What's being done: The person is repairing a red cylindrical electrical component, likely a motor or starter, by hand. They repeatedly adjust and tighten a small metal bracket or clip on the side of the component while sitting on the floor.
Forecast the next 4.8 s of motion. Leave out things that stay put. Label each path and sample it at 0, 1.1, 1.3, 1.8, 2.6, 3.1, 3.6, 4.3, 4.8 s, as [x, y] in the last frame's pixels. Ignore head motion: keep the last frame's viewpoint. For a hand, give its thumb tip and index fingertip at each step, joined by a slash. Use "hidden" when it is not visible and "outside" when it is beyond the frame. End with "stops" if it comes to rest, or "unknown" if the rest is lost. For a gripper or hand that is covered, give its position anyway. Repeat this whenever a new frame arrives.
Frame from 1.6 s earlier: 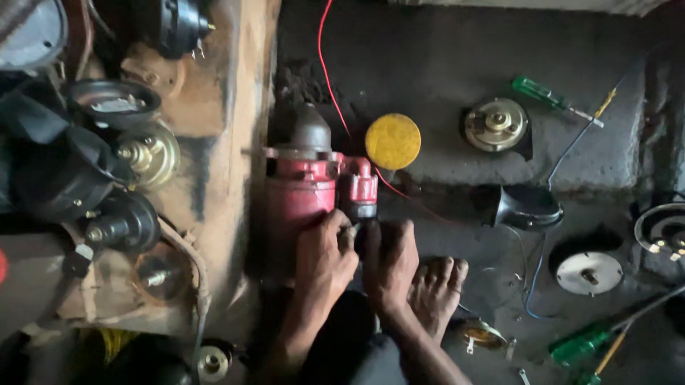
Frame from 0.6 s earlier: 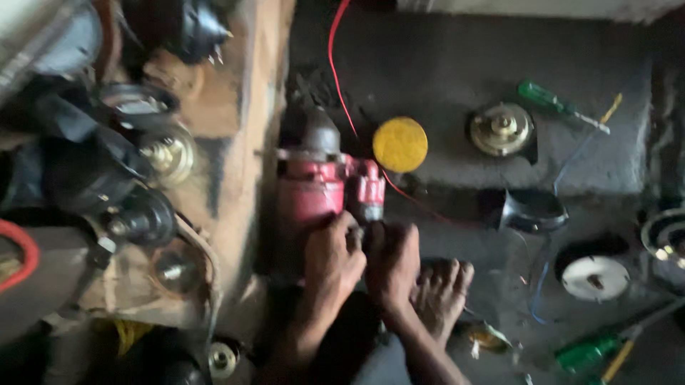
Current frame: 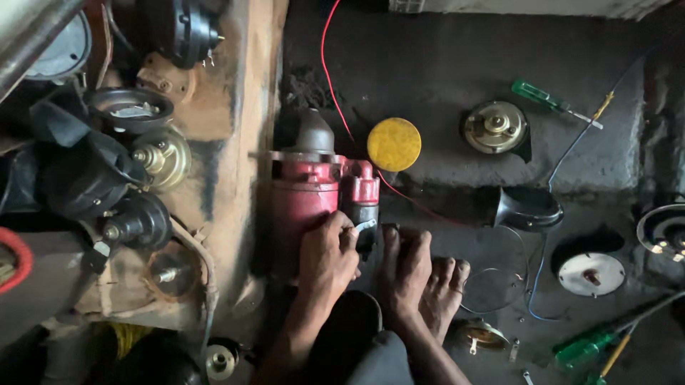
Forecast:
small piece of black sandpaper: [390, 228] [381, 233] [392, 220] [374, 242] [375, 227] stops
left hand: [355, 227]/[353, 234] [355, 225]/[352, 229] [354, 232]/[351, 236] [357, 214]/[353, 208] [363, 239]/[358, 211] [359, 247]/[356, 210] [362, 247]/[359, 212] [360, 242]/[362, 219] [360, 238]/[363, 214]
right hand: [391, 234]/[398, 235] [383, 230]/[391, 237] [392, 222]/[395, 230] [373, 245]/[376, 241] [378, 231]/[380, 237] [374, 233]/[377, 235] [375, 235]/[379, 237] [378, 234]/[379, 236] [376, 229]/[377, 235]

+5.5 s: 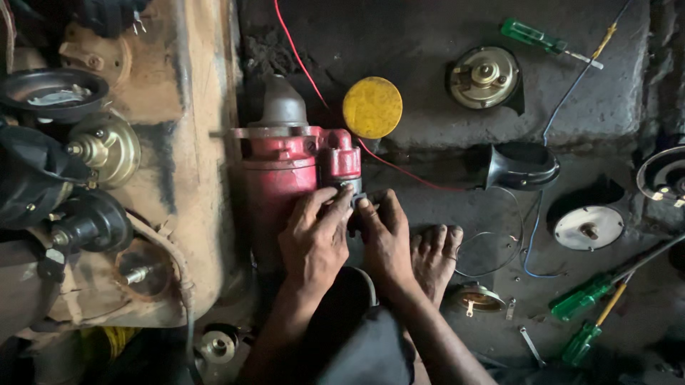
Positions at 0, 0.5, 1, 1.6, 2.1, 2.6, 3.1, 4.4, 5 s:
left hand: [347, 211]/[350, 188] [351, 224]/[340, 181] [345, 218]/[345, 179] [344, 219]/[351, 182] [343, 211]/[352, 180] [340, 213]/[351, 181] [340, 214]/[351, 180] [341, 227]/[352, 189] [343, 226]/[354, 188]
right hand: [361, 202]/[361, 208] [360, 202]/[364, 206] [362, 203]/[367, 201] [362, 199]/[371, 203] [366, 198]/[375, 197] [364, 198]/[376, 198] [364, 201]/[373, 200] [362, 199]/[379, 198] [363, 193]/[378, 194]

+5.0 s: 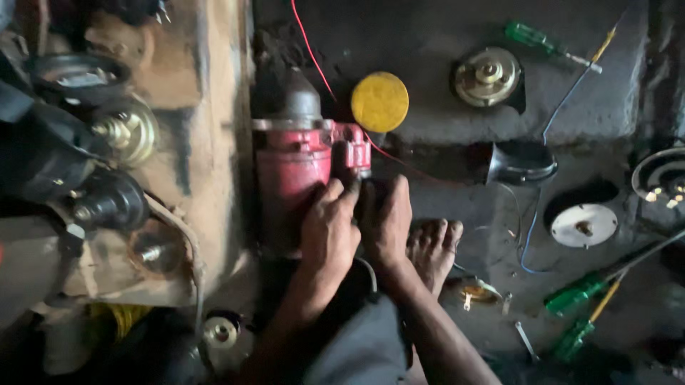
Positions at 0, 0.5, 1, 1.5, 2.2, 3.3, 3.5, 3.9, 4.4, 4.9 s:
small piece of black sandpaper: [368, 185] [368, 198] [371, 190] [369, 193] [369, 186] [369, 198] [370, 193] [370, 199] [370, 188] [370, 194]
left hand: [346, 219]/[358, 183] [345, 212]/[357, 176] [349, 211]/[359, 178] [346, 208]/[357, 177] [346, 213]/[357, 174] [348, 209]/[358, 179] stops

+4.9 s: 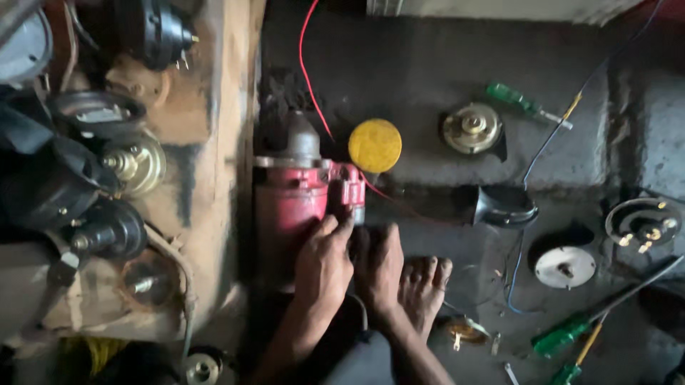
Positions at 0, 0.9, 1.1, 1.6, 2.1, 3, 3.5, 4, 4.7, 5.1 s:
small piece of black sandpaper: [362, 230] [360, 236] [362, 229] [361, 222] [361, 238] [367, 239] [398, 252] [408, 267] [360, 238] [357, 221]
left hand: [342, 240]/[351, 212] [340, 246]/[352, 215] [342, 242]/[352, 214] [339, 247]/[352, 215] [343, 243]/[354, 216] [345, 244]/[353, 214] [341, 248]/[345, 213] [356, 242]/[331, 204] [333, 247]/[331, 215] [347, 235]/[340, 213]
right hand: [360, 228]/[373, 232] [358, 228]/[371, 231] [358, 228]/[370, 229] [358, 229]/[373, 231] [356, 229]/[372, 231] [366, 230]/[380, 231] [395, 274]/[397, 252] [415, 266]/[413, 268] [362, 239]/[370, 237] [360, 224]/[363, 223]

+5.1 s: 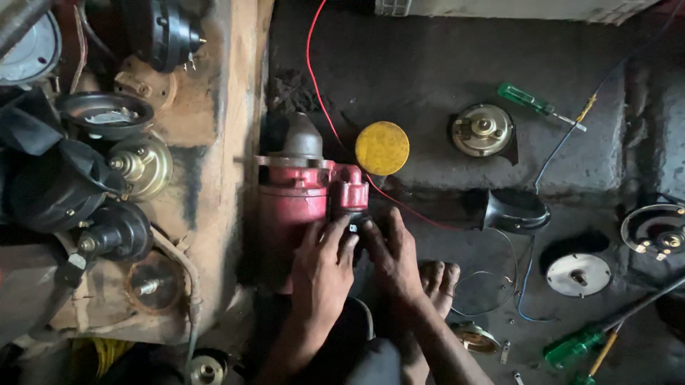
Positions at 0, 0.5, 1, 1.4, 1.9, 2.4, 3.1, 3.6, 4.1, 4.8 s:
small piece of black sandpaper: [364, 224] [367, 232] [364, 235] [365, 239] [366, 233] stops
left hand: [354, 238]/[347, 215] [349, 235]/[346, 238] [353, 237]/[342, 237] [355, 235]/[344, 234] [352, 237]/[343, 236] [352, 236]/[343, 234] [356, 234]/[340, 237] [355, 237]/[343, 247] [358, 238]/[345, 246] [356, 236]/[346, 242]
right hand: [367, 227]/[370, 226] [370, 236]/[371, 242] [367, 241]/[372, 245] [367, 239]/[379, 241] [367, 234]/[378, 241] [370, 234]/[381, 241] [370, 236]/[380, 238] [367, 236]/[378, 239] [367, 245]/[376, 244] [374, 235]/[371, 249]

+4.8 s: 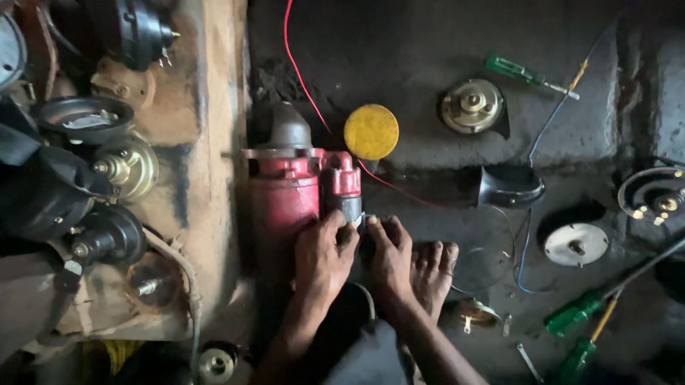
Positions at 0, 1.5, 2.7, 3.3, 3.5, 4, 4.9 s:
right hand: [372, 220]/[370, 234] [372, 211]/[371, 227] [372, 207]/[369, 217] [368, 212]/[365, 226] stops

